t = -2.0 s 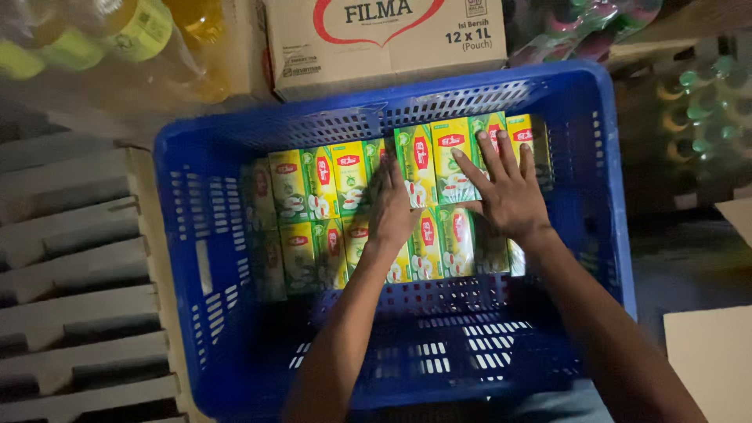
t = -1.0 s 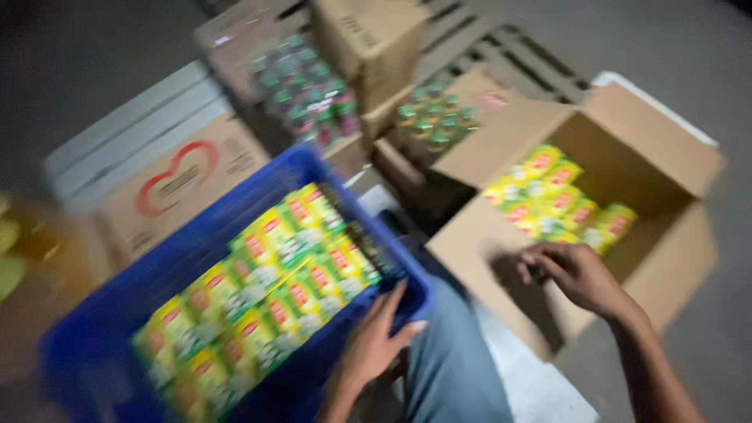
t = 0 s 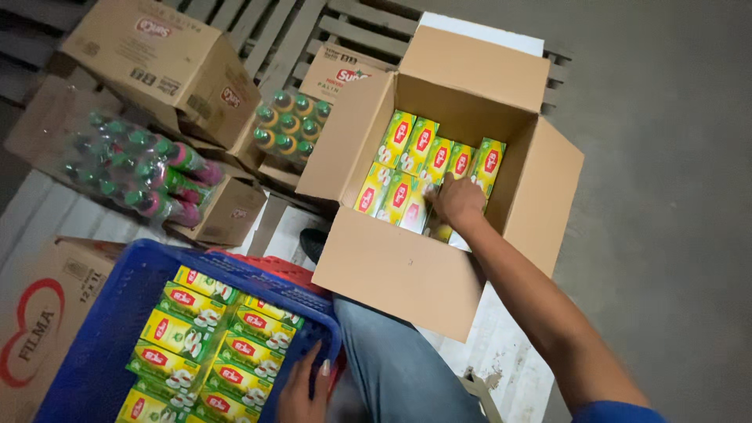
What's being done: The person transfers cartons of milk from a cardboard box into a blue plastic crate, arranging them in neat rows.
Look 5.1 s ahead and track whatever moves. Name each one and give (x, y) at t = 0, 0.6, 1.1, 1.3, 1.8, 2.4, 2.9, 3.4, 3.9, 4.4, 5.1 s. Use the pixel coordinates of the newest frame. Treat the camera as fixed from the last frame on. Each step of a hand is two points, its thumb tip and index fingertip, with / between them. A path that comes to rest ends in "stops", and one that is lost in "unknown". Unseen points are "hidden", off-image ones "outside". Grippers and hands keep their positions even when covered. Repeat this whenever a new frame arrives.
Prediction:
green and yellow carton: (441, 220) (443, 201) (342, 200) (264, 276) (219, 420) outside (170, 376) (170, 376) (153, 388) (159, 380) (165, 380)
left hand: (326, 369)/(318, 343) (322, 371)/(313, 344) (284, 408)/(275, 383) outside/(241, 415) outside outside (151, 402)/(135, 400) (144, 399)/(134, 404) outside outside/(105, 406) outside
right hand: (424, 189)/(450, 184) (432, 207)/(465, 169) (336, 209)/(355, 152) (258, 279)/(259, 254) outside/(178, 397) (196, 405)/(172, 395) (200, 395)/(163, 388) (210, 391)/(168, 383) (184, 381)/(145, 381) (181, 377)/(145, 381) outside

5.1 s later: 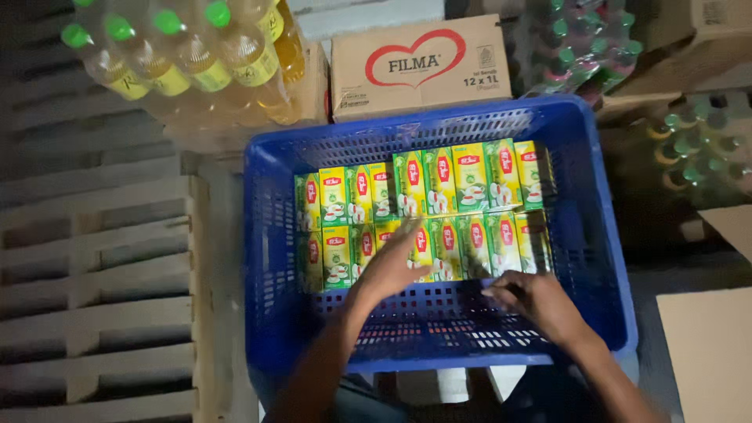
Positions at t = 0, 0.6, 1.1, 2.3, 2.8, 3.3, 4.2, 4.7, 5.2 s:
green and yellow carton: hidden outside outside (686, 248) outside outside (422, 304) (372, 215) (388, 200)
left hand: (435, 273)/(422, 217) (608, 386)/(629, 339) (625, 352)/(624, 307) (551, 371)/(533, 328) (597, 347)/(601, 329) (501, 350)/(504, 328) (413, 308)/(389, 277) (370, 220)/(352, 212) (379, 192)/(367, 183)
right hand: (489, 294)/(487, 295) outside/(749, 411) outside (728, 228)/outside outside outside (421, 285)/(436, 260) (420, 255)/(409, 225) (420, 255)/(409, 219)

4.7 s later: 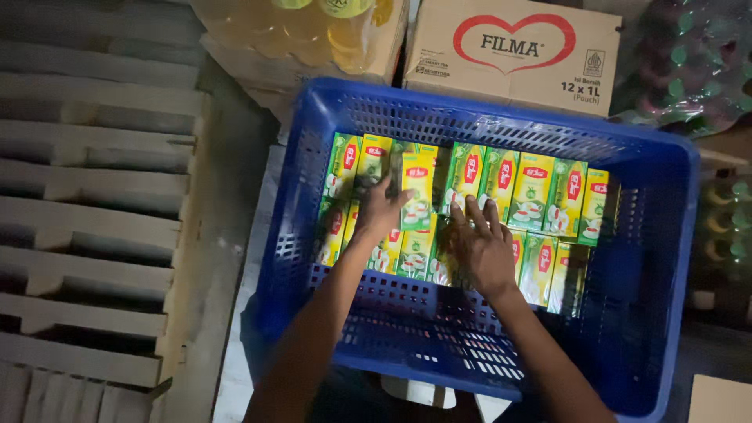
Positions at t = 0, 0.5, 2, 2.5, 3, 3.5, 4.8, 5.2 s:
green and yellow carton: (415, 186) (432, 173) (432, 171) (442, 176) stops
left hand: (420, 191)/(396, 177) (432, 164)/(418, 151) (421, 215)/(439, 169) (431, 206)/(443, 163) (431, 207)/(444, 165) (537, 293)/(542, 228) outside/(662, 371) (613, 415)/(652, 367)
right hand: (454, 240)/(453, 206) (453, 239)/(453, 200) (471, 215)/(471, 177) (458, 214)/(474, 171) (461, 213)/(473, 171) (547, 295)/(550, 259) outside outside

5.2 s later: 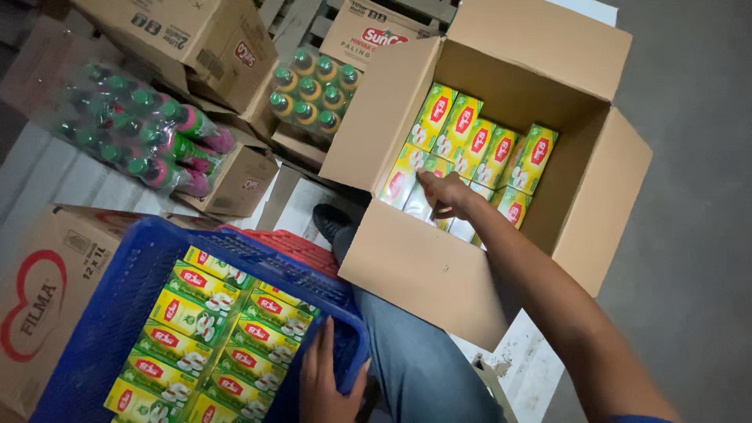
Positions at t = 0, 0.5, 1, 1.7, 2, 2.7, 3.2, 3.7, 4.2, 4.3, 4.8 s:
green and yellow carton: (425, 188) (421, 195) (376, 172) (378, 163) (278, 299) outside outside (158, 420) (152, 408) (153, 406) (146, 408)
left hand: (367, 362)/(327, 321) (363, 366)/(320, 323) (344, 360)/(297, 331) (303, 414)/(267, 395) outside outside outside outside outside/(141, 422) (143, 422)/(139, 419) (133, 422)/outside
right hand: (418, 168)/(435, 186) (417, 170)/(437, 183) (368, 139)/(393, 157) (410, 182)/(403, 174) (304, 289)/(291, 306) outside (255, 420)/(252, 410) outside/(171, 420) outside/(165, 422) outside/(164, 419) outside/(165, 418)

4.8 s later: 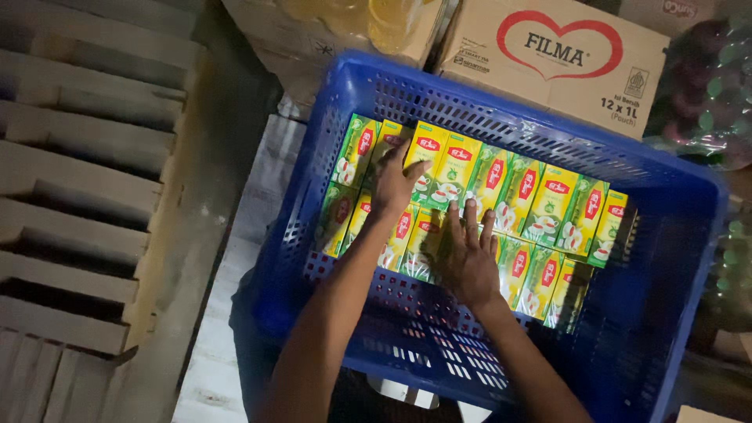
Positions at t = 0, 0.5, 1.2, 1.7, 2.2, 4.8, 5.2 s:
left hand: (430, 164)/(412, 144) (404, 203)/(408, 143) (409, 201)/(419, 139) (405, 201)/(426, 153) (447, 268)/(486, 224) (444, 318)/(452, 292) (465, 359)/(475, 328)
right hand: (430, 257)/(454, 206) (448, 254)/(452, 205) (448, 265)/(453, 207) (446, 267)/(453, 208) (578, 383)/(574, 351) outside outside

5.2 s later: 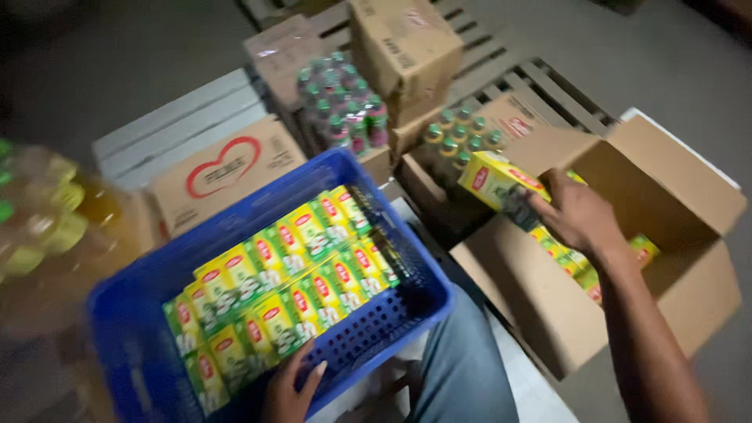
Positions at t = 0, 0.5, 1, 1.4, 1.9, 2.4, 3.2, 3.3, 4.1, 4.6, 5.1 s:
green and yellow carton: (505, 188) (317, 289) (240, 347) (190, 320) (218, 301) (219, 297) (209, 301) stops
left hand: (323, 367)/(313, 343) (266, 361)/(265, 336) (221, 366)/(221, 359) (168, 337)/(162, 329) (203, 313)/(193, 307) (201, 303)/(188, 301) (207, 341)/(174, 307) (209, 336)/(184, 304) (204, 331)/(192, 308) (241, 344)/(211, 313) (339, 345)/(318, 367)
right hand: (527, 192)/(545, 194) (330, 306)/(336, 291) (271, 352)/(268, 342) (248, 345)/(225, 323) (268, 337)/(230, 306) (264, 340)/(224, 306) (264, 340)/(225, 306) (264, 341)/(224, 306) (277, 333)/(237, 305) (284, 321)/(262, 313) (378, 321)/(399, 324)

